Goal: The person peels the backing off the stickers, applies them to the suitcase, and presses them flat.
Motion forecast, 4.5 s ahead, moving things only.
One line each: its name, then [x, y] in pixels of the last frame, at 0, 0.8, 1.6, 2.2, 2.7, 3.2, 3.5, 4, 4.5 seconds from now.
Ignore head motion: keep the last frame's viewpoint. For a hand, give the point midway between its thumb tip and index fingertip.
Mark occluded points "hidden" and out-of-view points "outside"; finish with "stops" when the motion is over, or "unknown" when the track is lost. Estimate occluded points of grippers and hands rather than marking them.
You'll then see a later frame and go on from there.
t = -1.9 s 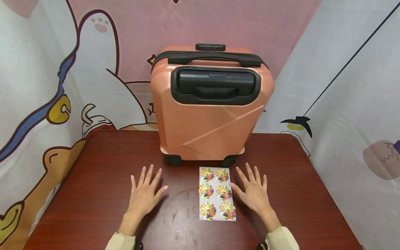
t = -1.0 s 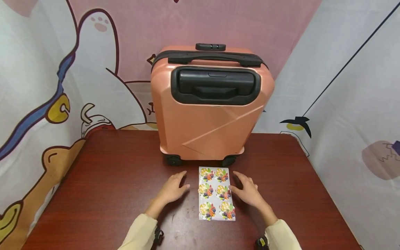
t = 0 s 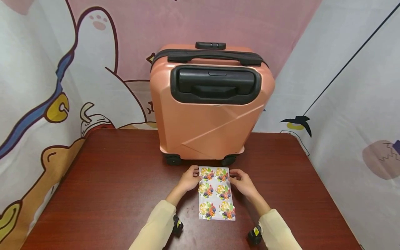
left hand: [205, 172] [205, 172] [206, 168] [208, 167] stops
right hand: [234, 176] [235, 176] [239, 171] [240, 169] [230, 166] [221, 169] [221, 169] [222, 170] [222, 175]

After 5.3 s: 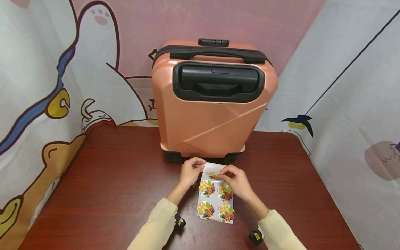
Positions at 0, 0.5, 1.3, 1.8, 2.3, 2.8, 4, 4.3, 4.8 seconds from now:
colorful fruit sticker: [214, 176] [218, 172] [216, 171] [212, 170] [211, 165] [208, 156] [201, 136] [198, 132] [191, 125]
left hand: [209, 165] [205, 165] [206, 166] [208, 169] [209, 164] [205, 155] [199, 136] [196, 132] [190, 125]
right hand: [225, 176] [228, 176] [226, 173] [223, 171] [223, 166] [221, 157] [212, 137] [209, 133] [203, 127]

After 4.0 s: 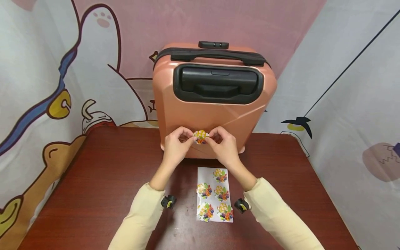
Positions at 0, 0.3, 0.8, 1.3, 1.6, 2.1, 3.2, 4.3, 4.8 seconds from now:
colorful fruit sticker: [201, 137] [198, 132] [191, 126] [188, 119] [186, 116] [181, 113] stops
left hand: [198, 137] [196, 133] [190, 126] [187, 120] [184, 116] [180, 114] [178, 110] [176, 111] [171, 112]
right hand: [212, 137] [209, 134] [203, 128] [198, 121] [195, 118] [191, 115] [190, 111] [195, 111] [199, 113]

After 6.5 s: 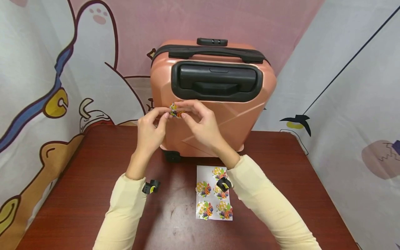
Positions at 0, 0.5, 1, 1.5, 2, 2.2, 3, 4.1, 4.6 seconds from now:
right hand: [184, 109] [183, 122] [185, 111] [183, 122] [182, 115] [182, 123] [187, 123] [192, 116] [195, 120]

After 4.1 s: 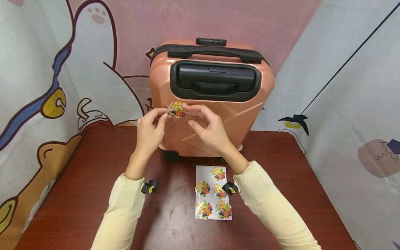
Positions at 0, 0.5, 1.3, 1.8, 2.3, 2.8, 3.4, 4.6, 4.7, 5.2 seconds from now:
left hand: [172, 113] [172, 113] [173, 116] [180, 128] [188, 146] [195, 164] [196, 174] [200, 174] stops
right hand: [191, 115] [194, 119] [201, 119] [207, 130] [216, 148] [228, 166] [234, 173] stops

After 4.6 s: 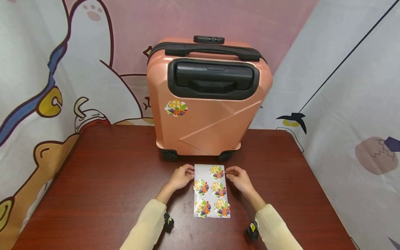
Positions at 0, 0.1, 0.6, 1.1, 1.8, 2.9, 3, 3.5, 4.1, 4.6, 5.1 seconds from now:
right hand: [231, 173] [231, 173] [230, 173] [228, 172] [230, 169] [229, 170] [230, 170] [230, 169] [229, 167] stops

